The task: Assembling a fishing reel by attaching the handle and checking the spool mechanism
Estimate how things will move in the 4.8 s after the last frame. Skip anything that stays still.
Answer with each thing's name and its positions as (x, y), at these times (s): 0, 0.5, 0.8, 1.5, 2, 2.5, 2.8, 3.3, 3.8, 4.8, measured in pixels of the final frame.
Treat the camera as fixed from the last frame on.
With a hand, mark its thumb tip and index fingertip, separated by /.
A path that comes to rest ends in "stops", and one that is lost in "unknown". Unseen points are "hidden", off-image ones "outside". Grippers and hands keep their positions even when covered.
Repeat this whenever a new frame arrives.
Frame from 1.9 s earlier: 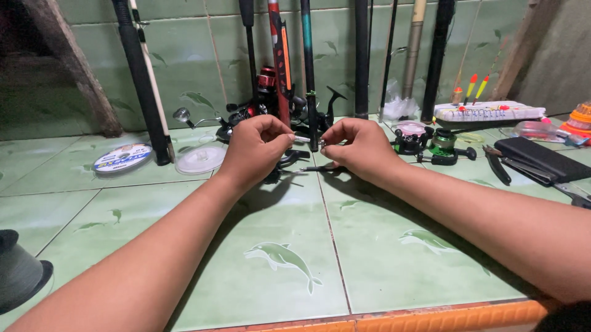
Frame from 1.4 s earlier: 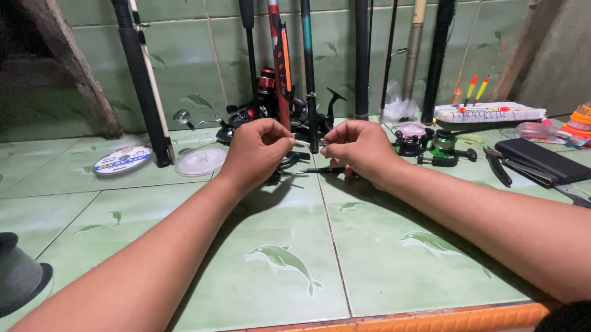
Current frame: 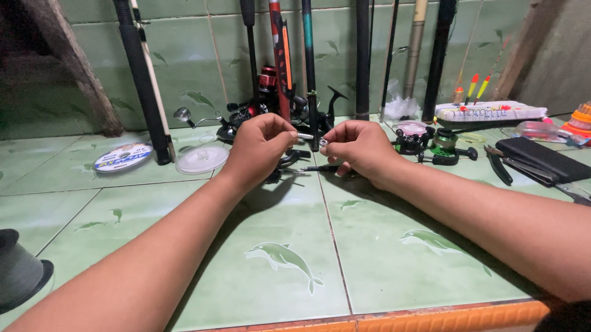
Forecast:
small silver ball bearing: (323, 143) (321, 143) (321, 141) (318, 138) (318, 134) (321, 134) (322, 133) (323, 129) (323, 130) (323, 134)
right hand: (322, 152)/(326, 143) (321, 153)/(322, 144) (320, 151)/(323, 139) (318, 147)/(320, 135) (318, 141)/(323, 131) (320, 145)/(324, 128) (319, 143)/(325, 127) (320, 138)/(326, 124) (318, 139)/(323, 125) (318, 143)/(323, 130)

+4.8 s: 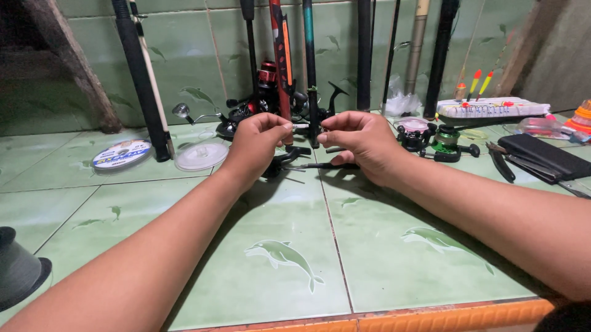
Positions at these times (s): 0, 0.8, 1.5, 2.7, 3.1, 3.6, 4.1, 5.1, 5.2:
small silver pinion shaft: (299, 125) (299, 126) (309, 165) hidden hidden hidden hidden (297, 182) (300, 177)
small silver ball bearing: (323, 130) (322, 129) (330, 126) (414, 83) (438, 97) hidden hidden hidden hidden
left hand: (289, 127)/(292, 125) (290, 127)/(293, 125) (298, 158)/(299, 159) (412, 71)/(412, 90) (430, 89)/(430, 99) (412, 130)/(415, 136) (395, 127)/(401, 132) (280, 152)/(285, 146) (282, 152)/(287, 146)
right hand: (318, 139)/(324, 126) (319, 138)/(324, 123) (328, 134)/(331, 122) (417, 90)/(421, 86) (448, 105)/(447, 98) (436, 151)/(432, 142) (432, 137)/(427, 132) (309, 183)/(310, 181) (314, 178)/(314, 175)

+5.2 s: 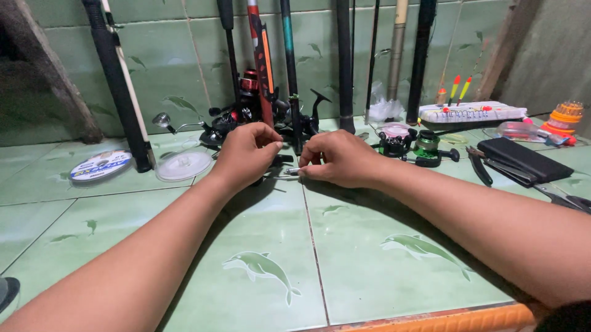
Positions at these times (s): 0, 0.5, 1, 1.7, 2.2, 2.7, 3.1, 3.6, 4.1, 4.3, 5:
small silver pinion shaft: (293, 171) (328, 135) (402, 117) (393, 134) (390, 134) (378, 111) hidden hidden hidden hidden hidden
black spinning reel body: hidden hidden hidden hidden hidden hidden (259, 173) (261, 173) (272, 161) (275, 158) (273, 147)
left hand: (274, 147)/(279, 142) (298, 131)/(303, 128) (372, 125)/(374, 125) (382, 137)/(387, 137) (377, 133)/(382, 134) (329, 127)/(330, 124) (265, 137)/(267, 138) (268, 195)/(266, 163) (283, 185)/(280, 144) (290, 177)/(280, 137) (285, 166)/(280, 129)
right hand: (306, 171)/(306, 169) (341, 139)/(337, 134) (417, 117)/(408, 111) (402, 134)/(395, 130) (399, 139)/(391, 134) (384, 106)/(382, 99) (319, 172)/(320, 166) (318, 174)/(319, 172) (315, 172)/(315, 167) (302, 162)/(302, 151) (306, 145)/(304, 150)

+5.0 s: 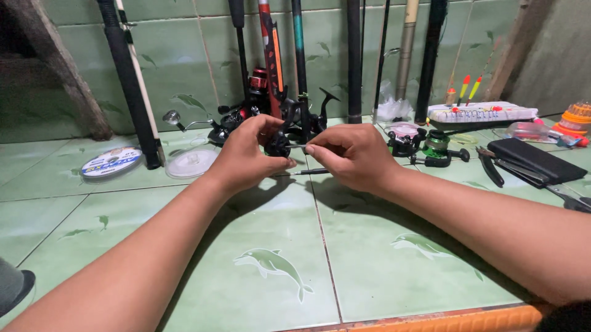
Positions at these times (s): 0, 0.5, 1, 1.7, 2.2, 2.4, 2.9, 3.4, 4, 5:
black spinning reel body: (279, 145) (279, 143) (277, 142) (278, 140) (278, 140) (278, 139) (290, 128) (280, 116) (275, 114) (292, 130)
thin black screwdriver: (315, 172) (315, 172) (315, 172) (315, 172) (315, 172) (315, 172) (315, 172) (315, 171) (329, 147) (329, 147)
left hand: (291, 164)/(286, 126) (291, 161)/(286, 121) (289, 160)/(284, 120) (290, 160)/(284, 119) (290, 160)/(283, 120) (292, 160)/(283, 119) (295, 144)/(288, 121) (279, 121)/(277, 99) (277, 106)/(290, 111) (275, 124)/(292, 137)
right hand: (314, 144)/(311, 148) (315, 143)/(310, 145) (317, 142)/(311, 146) (319, 143)/(312, 149) (319, 143)/(313, 148) (318, 142)/(313, 148) (333, 124)/(326, 127) (327, 170)/(326, 168) (344, 123)/(337, 132) (331, 124)/(339, 135)

